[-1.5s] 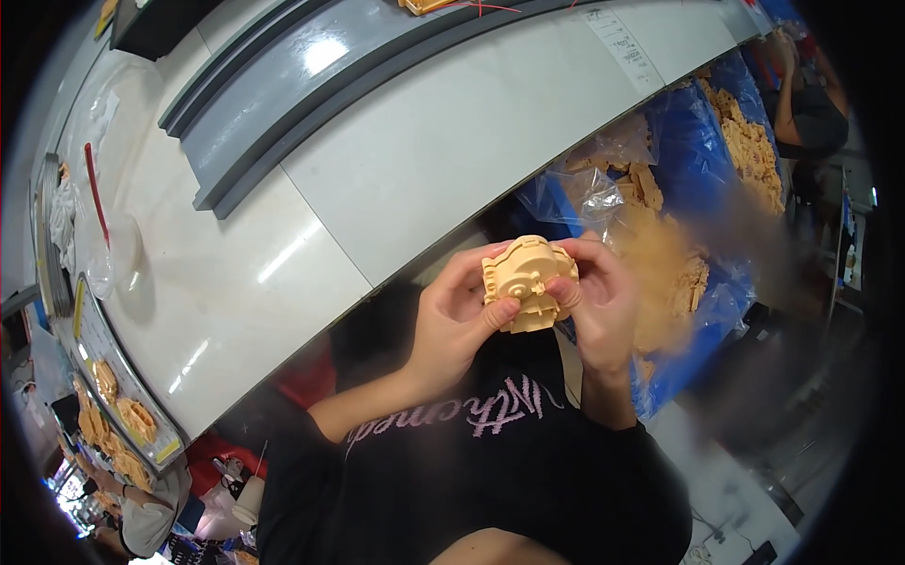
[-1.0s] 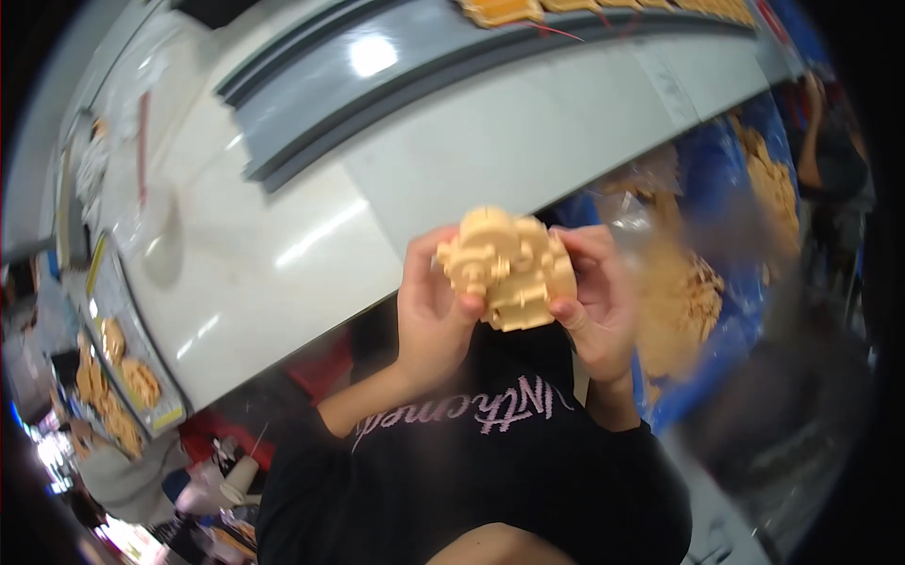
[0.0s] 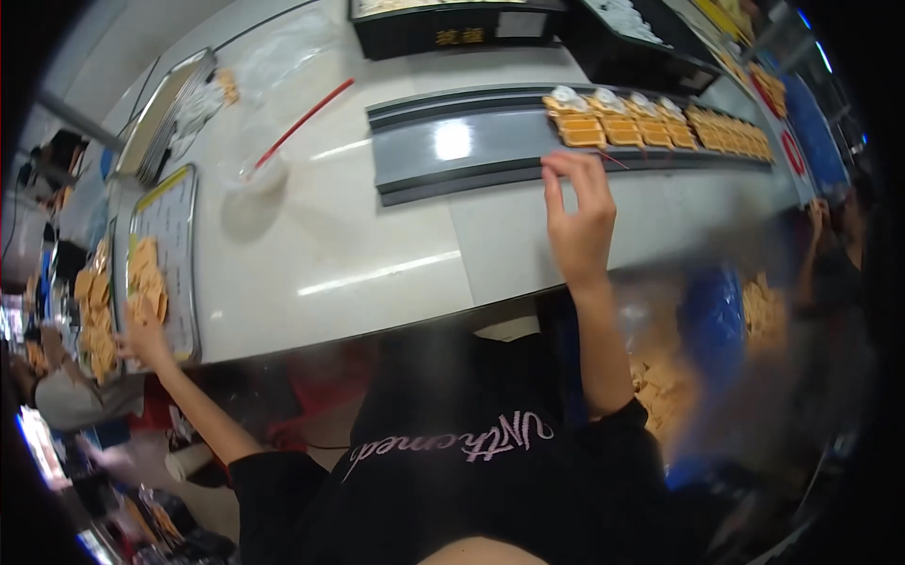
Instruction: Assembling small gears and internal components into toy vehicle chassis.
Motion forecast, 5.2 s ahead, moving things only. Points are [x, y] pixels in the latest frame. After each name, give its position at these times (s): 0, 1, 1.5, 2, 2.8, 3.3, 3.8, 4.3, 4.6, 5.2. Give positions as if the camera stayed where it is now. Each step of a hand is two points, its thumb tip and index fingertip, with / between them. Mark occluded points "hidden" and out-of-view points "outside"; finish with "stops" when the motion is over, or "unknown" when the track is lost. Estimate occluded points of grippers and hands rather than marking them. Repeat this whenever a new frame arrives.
tan chassis with white gears: [574, 120] [582, 243] [622, 276] [604, 281] [580, 305] [581, 306] [560, 267] [250, 294] [146, 275] hidden
tan plastic gearbox cover: hidden hidden hidden [583, 342] [571, 331] [565, 339] [537, 305] [297, 277] [151, 272] hidden
left hand: [145, 294]/[122, 299] [462, 217]/[501, 206] [503, 262]/[530, 249] [552, 305]/[571, 288] [560, 318]/[565, 292] [552, 347]/[549, 313] [509, 309]/[511, 271] [298, 292]/[258, 260] [154, 264]/[141, 275] [421, 255]/[424, 218]
right hand: [553, 179]/[550, 166] [613, 293]/[611, 277] [675, 335]/[679, 334] [593, 368]/[596, 361] [592, 347]/[608, 316] [573, 339]/[587, 321] [564, 332]/[583, 307] [432, 317]/[425, 290] [483, 287]/[475, 264] [625, 140]/[621, 138]

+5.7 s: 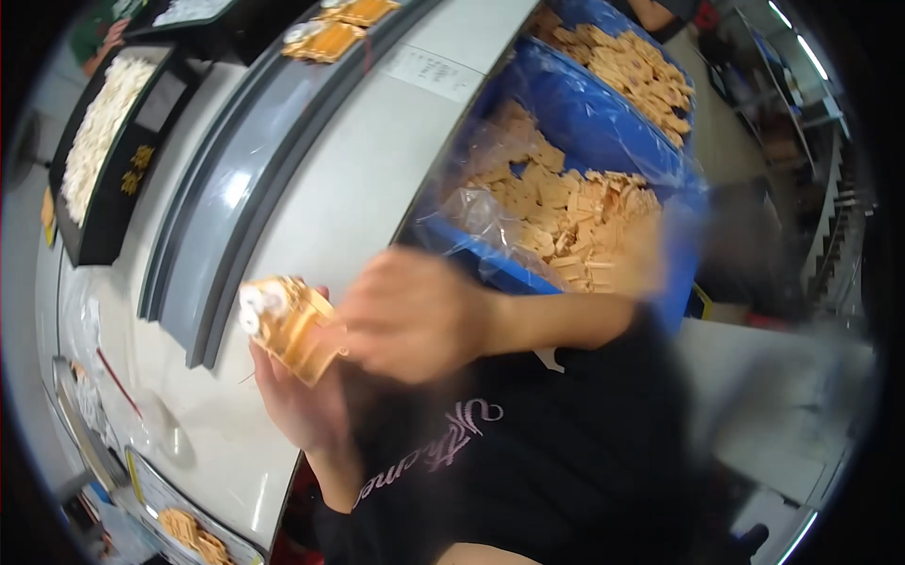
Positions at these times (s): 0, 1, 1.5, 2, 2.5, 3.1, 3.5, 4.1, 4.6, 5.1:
tan chassis with white gears: [291, 326] [365, 325] [377, 337] [379, 329] [366, 344] [248, 453] [231, 550] hidden hidden hidden
tan chassis with white gears: [322, 40] [322, 40] [322, 40] [322, 40] [322, 40] [322, 40] [322, 40] [306, 62] [354, 298] [379, 331]
tan plastic gearbox cover: hidden [535, 205] [405, 312] [392, 321] [383, 348] [253, 445] [230, 550] hidden hidden hidden
left hand: [245, 348]/[266, 295] [336, 380]/[328, 300] [370, 362]/[348, 291] [366, 339]/[353, 298] [375, 374]/[350, 332] [267, 456]/[218, 447] [240, 558]/outside [273, 385]/[244, 346] [299, 316]/[333, 263] [344, 353]/[343, 304]
right hand: [371, 317]/[365, 314] [553, 201]/[553, 169] [448, 308]/[468, 301] [448, 313]/[463, 301] [389, 346]/[383, 314] [303, 426]/[296, 422] [279, 311]/[269, 306] [337, 61]/[332, 61] [516, 174]/[512, 170] [532, 152]/[534, 139]

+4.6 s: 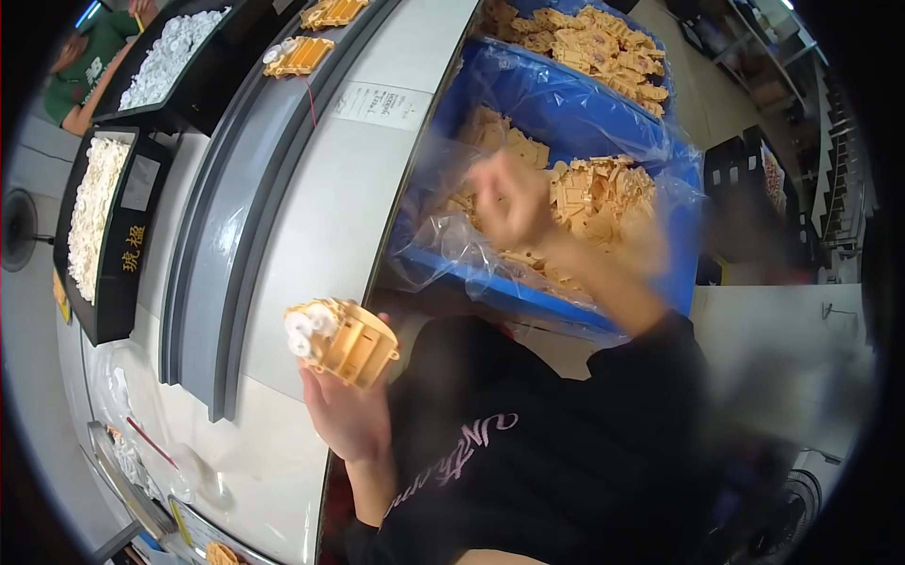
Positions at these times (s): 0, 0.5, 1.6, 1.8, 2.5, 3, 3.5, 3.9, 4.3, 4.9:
tan chassis with white gears: [341, 340] [370, 365] [396, 348] [404, 342] [392, 364] [315, 400] [263, 533] outside [240, 560] hidden
tan chassis with white gears: [298, 56] [298, 56] [298, 56] [298, 56] [298, 56] [298, 56] [298, 56] [298, 56] [305, 56] [379, 289]
tan plastic gearbox cover: hidden hidden [419, 333] [417, 333] [408, 370] [323, 396] [264, 532] outside [240, 560] hidden
left hand: [292, 366]/[315, 313] [339, 392]/[337, 345] [387, 366]/[378, 325] [387, 356]/[374, 328] [400, 394]/[377, 355] [325, 417]/[288, 385] [274, 537]/[254, 538] outside outside [340, 336]/[365, 280]
right hand: [482, 188]/[478, 184] [515, 151]/[515, 137] [452, 337]/[465, 339] [457, 336]/[469, 330] [417, 364]/[409, 333] [352, 391]/[332, 357] [312, 467]/[297, 466] [293, 291]/[279, 290] [329, 41]/[327, 41] [430, 335]/[415, 323]

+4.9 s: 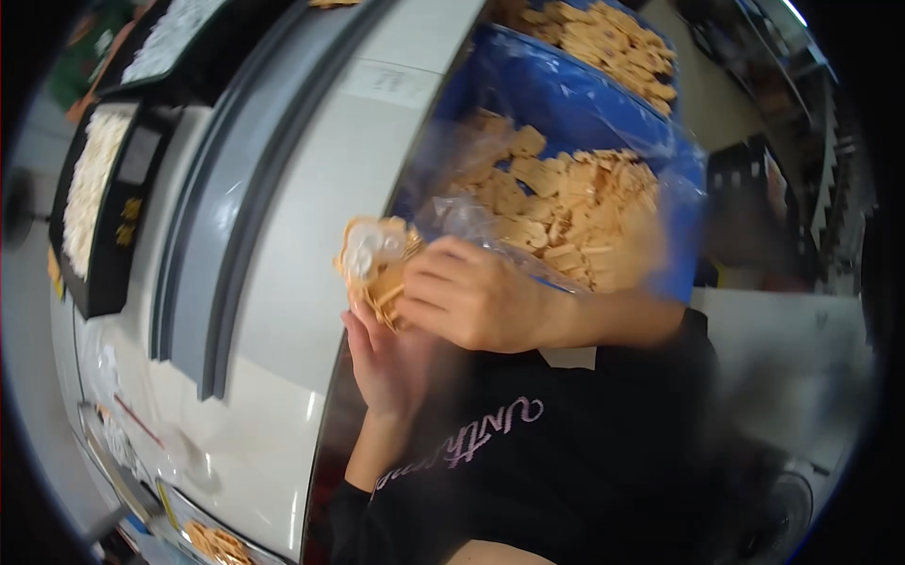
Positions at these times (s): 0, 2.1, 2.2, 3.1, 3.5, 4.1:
tan chassis with white gears: [379, 268] [432, 324] [425, 325] [406, 334] [399, 340] [300, 445]
tan plastic gearbox cover: hidden [545, 161] [532, 158] [439, 315] [441, 330] [325, 401]
left hand: [337, 316]/[364, 259] [419, 336]/[420, 293] [418, 338]/[418, 293] [420, 329]/[411, 289] [437, 348]/[415, 314] [344, 436]/[272, 411]
right hand: [430, 317]/[416, 304] [550, 184]/[548, 173] [549, 179]/[546, 167] [463, 298]/[456, 266] [445, 327]/[444, 294] [364, 395]/[362, 372]

